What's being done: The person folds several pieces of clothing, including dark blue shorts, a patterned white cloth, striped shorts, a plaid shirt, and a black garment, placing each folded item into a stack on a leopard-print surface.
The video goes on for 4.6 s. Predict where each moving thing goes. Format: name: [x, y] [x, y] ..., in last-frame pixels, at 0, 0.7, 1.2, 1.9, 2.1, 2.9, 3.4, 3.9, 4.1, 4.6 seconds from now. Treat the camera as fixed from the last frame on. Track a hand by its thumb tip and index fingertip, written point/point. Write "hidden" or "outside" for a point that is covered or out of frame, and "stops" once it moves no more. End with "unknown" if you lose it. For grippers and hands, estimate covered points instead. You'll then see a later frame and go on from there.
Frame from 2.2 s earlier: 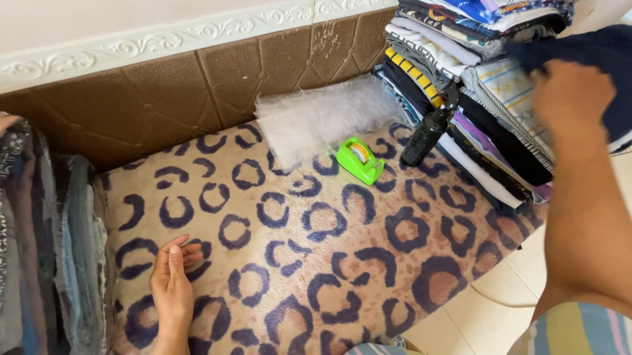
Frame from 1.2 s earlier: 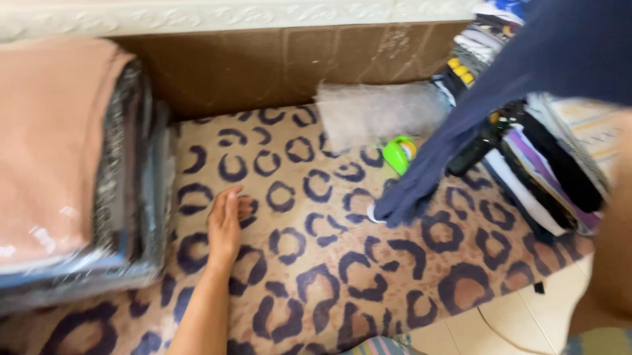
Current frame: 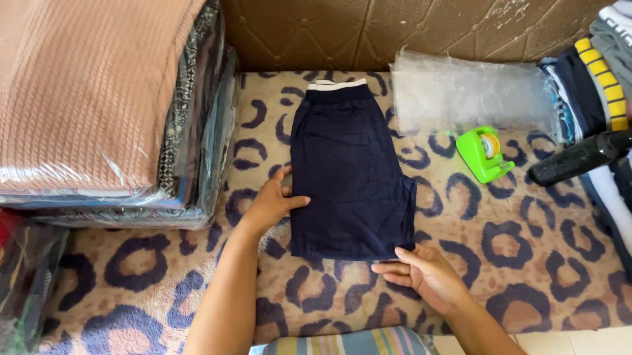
navy blue shorts: [348, 176] [368, 175] [404, 212] [375, 167] [352, 179] [363, 170] stops
left hand: [308, 198]/[294, 167] [376, 250]/[394, 225] [339, 147]/[347, 159] [298, 266]/[321, 267] [302, 272]/[309, 256] [328, 214]/[326, 179] [344, 155]/[326, 116] [343, 174]/[321, 143] [354, 189]/[338, 149] [355, 190]/[340, 151]
right hand: [398, 249]/[406, 258] [445, 223]/[435, 211] [401, 221]/[361, 230] [390, 89]/[390, 79] [370, 125]/[373, 112] [371, 206]/[370, 183] [333, 214]/[345, 168] [368, 173]/[369, 160] [367, 173]/[377, 167] [372, 183]/[381, 184]

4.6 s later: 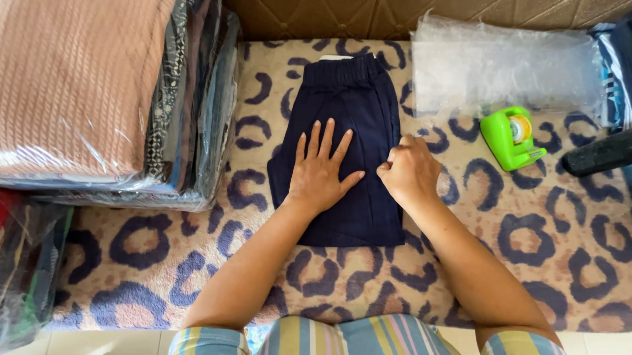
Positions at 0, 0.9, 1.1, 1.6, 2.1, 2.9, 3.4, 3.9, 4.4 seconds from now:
black spray bottle: [599, 155] [599, 155] [599, 155] [599, 155] [599, 155] [599, 155] [608, 140] [420, 202] [625, 150]
left hand: [364, 173]/[350, 130] [369, 137]/[356, 100] [377, 142]/[378, 107] [371, 123]/[378, 89] [374, 156]/[360, 113] [383, 235]/[393, 195] [337, 185]/[341, 167] [249, 135]/[261, 125] [245, 135]/[262, 126]
right hand: [384, 166]/[394, 166] [391, 165]/[401, 165] [392, 164]/[401, 165] [331, 216]/[322, 188] [378, 154]/[393, 122] outside [599, 117]/[618, 105] [404, 209]/[407, 195] outside

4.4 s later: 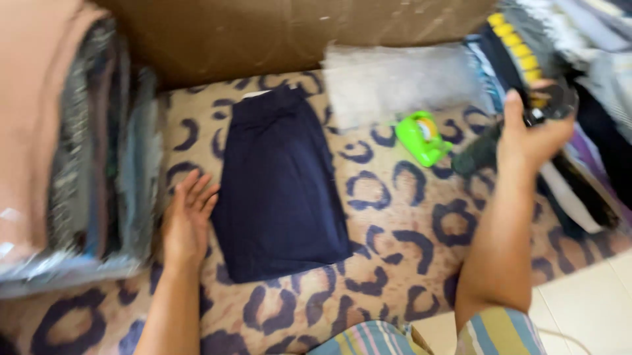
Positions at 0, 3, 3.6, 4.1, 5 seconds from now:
black spray bottle: [499, 138] [473, 136] stops
left hand: [178, 187]/[197, 173] [174, 181]/[207, 168] [266, 219]/[256, 204] [253, 214]/[217, 174] [241, 204]/[231, 175]

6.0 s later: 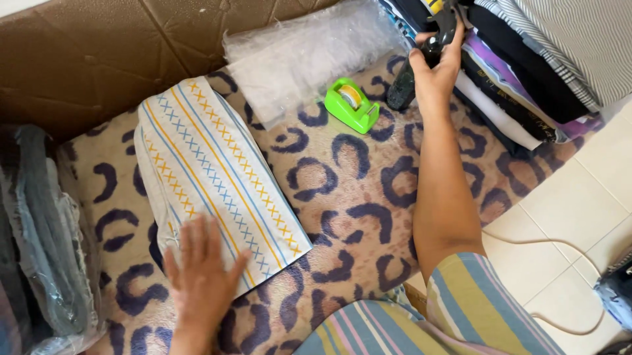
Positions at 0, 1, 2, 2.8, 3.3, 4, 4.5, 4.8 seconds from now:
white garment with yellow and blue pattern: [217, 177] [217, 177] [209, 180] [176, 129] [350, 125] [322, 130] [235, 172] [243, 175]
black spray bottle: [417, 69] [334, 139] [375, 108] stops
left hand: [245, 253]/[212, 218] [164, 255]/[138, 230] [221, 249]/[231, 235] [155, 302]/[194, 222] [250, 240]/[263, 240] [252, 224]/[250, 185] [213, 242]/[214, 224] [236, 260]/[214, 229]
right hand: [415, 47]/[448, 10] [310, 134]/[309, 119] [315, 125]/[301, 97] outside [338, 52]/[327, 26] [319, 56]/[319, 5] [214, 107]/[212, 93] [229, 111]/[226, 94]

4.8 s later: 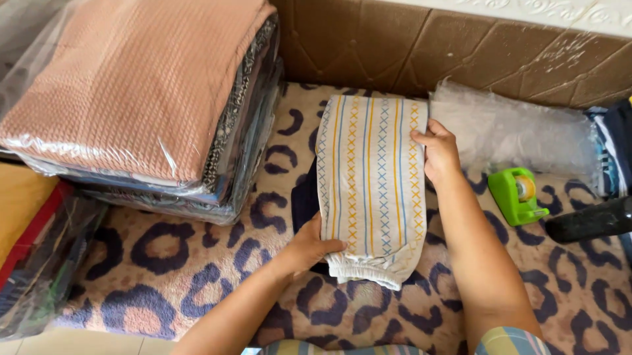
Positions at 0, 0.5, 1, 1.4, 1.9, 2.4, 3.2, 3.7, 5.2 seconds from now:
white garment with yellow and blue pattern: [373, 185] [371, 181] [371, 178] [376, 171] [371, 178] [368, 185] [362, 191] [358, 185] [359, 184]
left hand: [352, 248]/[343, 212] [341, 244]/[345, 213] [347, 262]/[356, 213] [343, 240]/[349, 208] [323, 248]/[345, 238] [331, 261]/[353, 250] [364, 268]/[393, 250] [369, 263]/[394, 248] [343, 272]/[356, 239]
right hand: [408, 134]/[414, 120] [405, 175]/[419, 145] [401, 264]/[399, 218] [399, 240]/[397, 215] [400, 255]/[395, 245] [391, 255]/[387, 258] [382, 126]/[395, 108] [366, 115]/[370, 107] [380, 158]/[386, 129]

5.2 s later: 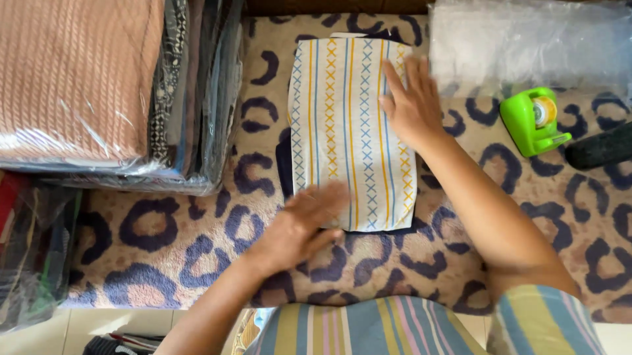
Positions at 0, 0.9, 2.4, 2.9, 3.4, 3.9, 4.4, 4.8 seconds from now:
grey pinstriped shorts: hidden hidden outside outside outside outside outside [599, 268]
left hand: [343, 234]/[354, 199] [353, 115]/[333, 70] [332, 182]/[341, 155] [329, 180]/[337, 155] [341, 184]/[347, 158] outside [614, 219]/[608, 228] [458, 242]/[461, 241]
right hand: [378, 100]/[381, 62] outside outside outside outside outside outside unknown

